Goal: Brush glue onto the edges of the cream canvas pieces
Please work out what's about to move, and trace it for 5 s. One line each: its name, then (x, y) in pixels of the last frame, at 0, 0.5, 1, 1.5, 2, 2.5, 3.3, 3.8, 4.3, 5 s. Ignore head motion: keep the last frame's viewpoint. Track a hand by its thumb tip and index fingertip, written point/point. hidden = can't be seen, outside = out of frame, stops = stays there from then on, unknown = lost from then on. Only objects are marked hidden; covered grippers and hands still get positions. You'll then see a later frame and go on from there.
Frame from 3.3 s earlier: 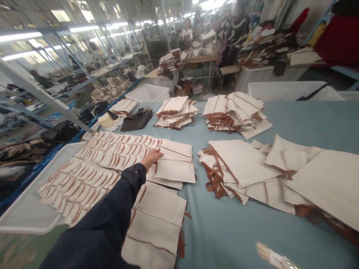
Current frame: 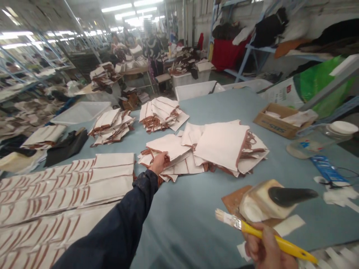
yellow-handled glue brush: hidden (209, 206) (213, 239) outside (214, 261) outside outside outside outside outside
cream canvas piece with brown lining: hidden (180, 197) (194, 243) (199, 261) (202, 263) outside (177, 245) outside (169, 254) outside

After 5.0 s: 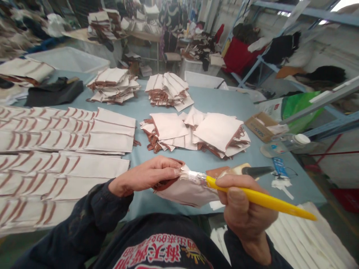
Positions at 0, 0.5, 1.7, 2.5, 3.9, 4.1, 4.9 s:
yellow-handled glue brush: (238, 191) (222, 198) (230, 188) (215, 197) (228, 176) (206, 165) (219, 180)
cream canvas piece with brown lining: (184, 188) (186, 197) (193, 192) (181, 172) (182, 174) (184, 178) (182, 181)
left hand: (185, 174)/(170, 187) (192, 187)/(191, 192) (193, 181)/(184, 189) (176, 183)/(182, 188) (182, 180)/(181, 188) (183, 172)/(181, 180) (183, 170)/(180, 178)
right hand: (227, 188)/(214, 184) (205, 186)/(199, 190) (218, 181)/(208, 182) (207, 190)/(199, 193) (221, 172)/(212, 171) (206, 161)/(200, 159) (213, 177)/(201, 175)

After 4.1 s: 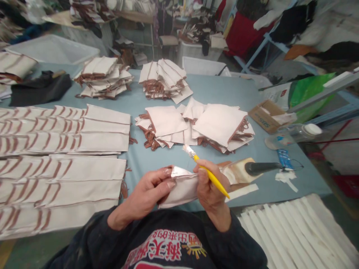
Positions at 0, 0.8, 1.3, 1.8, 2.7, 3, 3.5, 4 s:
yellow-handled glue brush: (206, 171) (221, 199) (226, 170) (219, 162) (221, 239) (213, 242) (203, 193) (217, 209)
cream canvas piece with brown lining: (179, 188) (177, 193) (181, 192) (179, 195) (170, 181) (170, 183) (172, 179) (174, 181)
left hand: (178, 182)/(178, 189) (177, 182)/(176, 188) (169, 177)/(172, 187) (166, 207)/(160, 215) (161, 197)/(160, 211) (163, 196)/(160, 211) (164, 197)/(166, 210) (166, 196)/(165, 209)
right hand: (205, 168)/(198, 163) (213, 196)/(199, 190) (220, 166)/(210, 159) (216, 158)/(207, 155) (205, 227)/(193, 222) (197, 225)/(187, 224) (206, 184)/(193, 195) (217, 195)/(202, 202)

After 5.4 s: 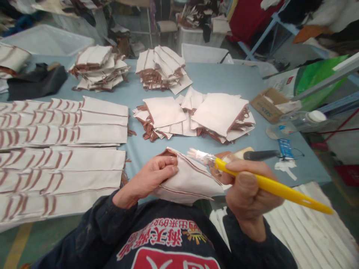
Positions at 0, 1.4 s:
cream canvas piece with brown lining: (184, 180) (183, 167)
left hand: (182, 169)/(176, 176) (166, 161)/(171, 169)

